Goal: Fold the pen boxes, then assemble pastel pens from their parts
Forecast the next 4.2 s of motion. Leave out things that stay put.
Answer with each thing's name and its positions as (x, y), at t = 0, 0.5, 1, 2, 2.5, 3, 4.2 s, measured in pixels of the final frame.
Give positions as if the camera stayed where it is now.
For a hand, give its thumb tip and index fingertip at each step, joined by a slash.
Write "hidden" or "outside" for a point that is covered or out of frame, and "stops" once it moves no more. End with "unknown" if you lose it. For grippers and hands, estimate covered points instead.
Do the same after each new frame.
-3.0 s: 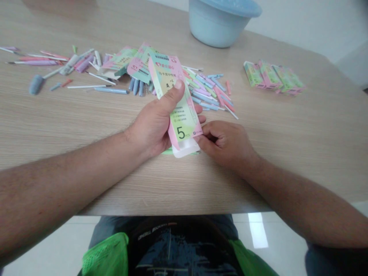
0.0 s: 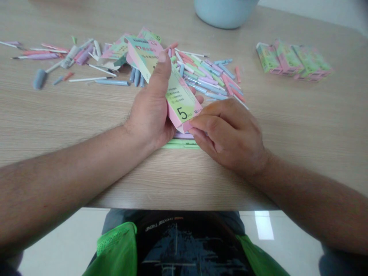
pink and green pen box: (167, 86) (166, 85) (167, 84) (174, 83) (174, 87) (182, 86) (164, 50)
right hand: (196, 128)/(190, 128) (198, 128)/(189, 130) (193, 131)/(182, 128) (187, 140)/(185, 121) (198, 132)/(194, 131) (183, 143)/(193, 118) (175, 136)/(194, 75)

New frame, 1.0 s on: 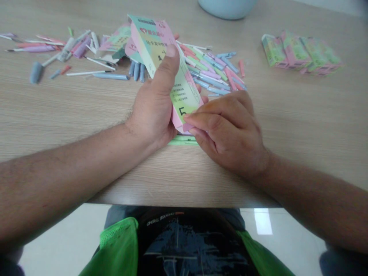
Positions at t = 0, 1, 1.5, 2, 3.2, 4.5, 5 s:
pink and green pen box: (168, 77) (175, 76) (175, 80) (184, 78) (166, 32) (278, 46) (282, 45)
right hand: (194, 127)/(183, 124) (189, 137)/(186, 117) (199, 128)/(196, 127) (184, 140)/(195, 113) (176, 133)/(197, 67) (264, 59)/(271, 52) (251, 75)/(251, 64)

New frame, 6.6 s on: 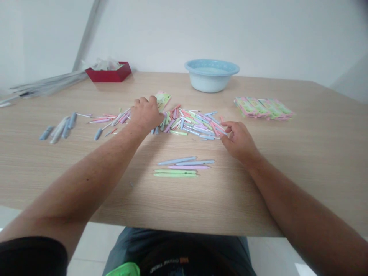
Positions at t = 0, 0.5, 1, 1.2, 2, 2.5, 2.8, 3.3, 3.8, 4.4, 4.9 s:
pink and green pen box: (159, 103) (200, 140) (194, 132) (193, 126) (192, 136) (188, 138) (184, 138) (188, 136) (198, 129) (196, 131) (192, 135)
left hand: (161, 115)/(155, 102) (186, 151)/(195, 135) (182, 137)/(172, 107) (186, 133)/(175, 112) (194, 136)/(192, 141) (193, 141)/(202, 139) (195, 142)/(200, 136) (195, 144)/(202, 137) (198, 145)/(198, 143) (199, 148)/(192, 146) (205, 156)/(191, 148)
right hand: (223, 135)/(221, 125) (228, 123)/(219, 127) (211, 138)/(211, 136) (211, 141)/(212, 133) (201, 150)/(196, 146) (198, 152)/(193, 152) (196, 156)/(191, 155) (193, 158)/(194, 153) (200, 148)/(197, 145) (201, 149)/(204, 131) unknown

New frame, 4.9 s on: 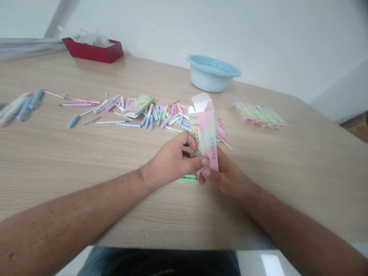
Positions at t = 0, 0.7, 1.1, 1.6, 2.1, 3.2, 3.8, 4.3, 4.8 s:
pink and green pen box: (205, 136) (229, 165) (222, 161) (198, 130) (200, 137) (272, 108) (271, 114) stops
pink and green pen box: (139, 106) (139, 106) (139, 106) (139, 106) (139, 106) (139, 106) (139, 106) (145, 103) (155, 88)
left hand: (213, 161)/(193, 150) (202, 162)/(205, 154) (197, 160)/(201, 154) (202, 139)/(194, 144) (199, 136)/(196, 146) (190, 145)/(186, 150) (167, 123)/(168, 124) (147, 113)/(139, 102) (150, 107)/(148, 81)

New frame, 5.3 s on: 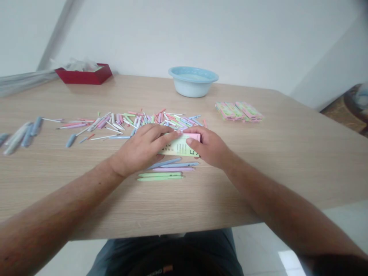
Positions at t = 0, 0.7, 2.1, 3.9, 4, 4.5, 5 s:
pink and green pen box: (177, 145) (166, 139) (182, 161) (183, 148) (194, 139) (189, 141) (182, 147)
left hand: (165, 148)/(176, 130) (176, 146)/(177, 124) (186, 180)/(190, 145) (179, 162)/(182, 137) (180, 161)/(182, 135) (186, 160)/(189, 148) (181, 154)/(186, 147)
right hand: (185, 138)/(184, 133) (183, 146)/(179, 147) (182, 160)/(180, 152) (181, 159)/(186, 139) (181, 158)/(187, 138) (194, 140)/(183, 146) (194, 139)/(184, 141)

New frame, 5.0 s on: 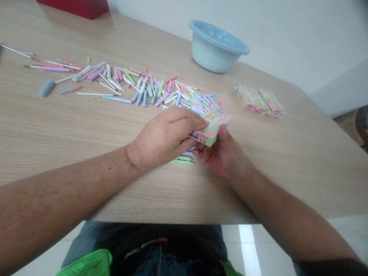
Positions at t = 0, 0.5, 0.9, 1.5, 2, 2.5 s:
pink and green pen box: (210, 127) (210, 125) (214, 118) (273, 75) (258, 94) (264, 97)
left hand: (198, 137)/(208, 129) (198, 138)/(204, 128) (202, 150)/(199, 139) (193, 143)/(195, 144) (192, 144)/(193, 146) (181, 170)/(196, 137)
right hand: (221, 120)/(202, 121) (223, 127)/(200, 128) (221, 120)/(198, 117) (265, 89)/(270, 83) (257, 98)/(267, 94) (222, 120)/(221, 111)

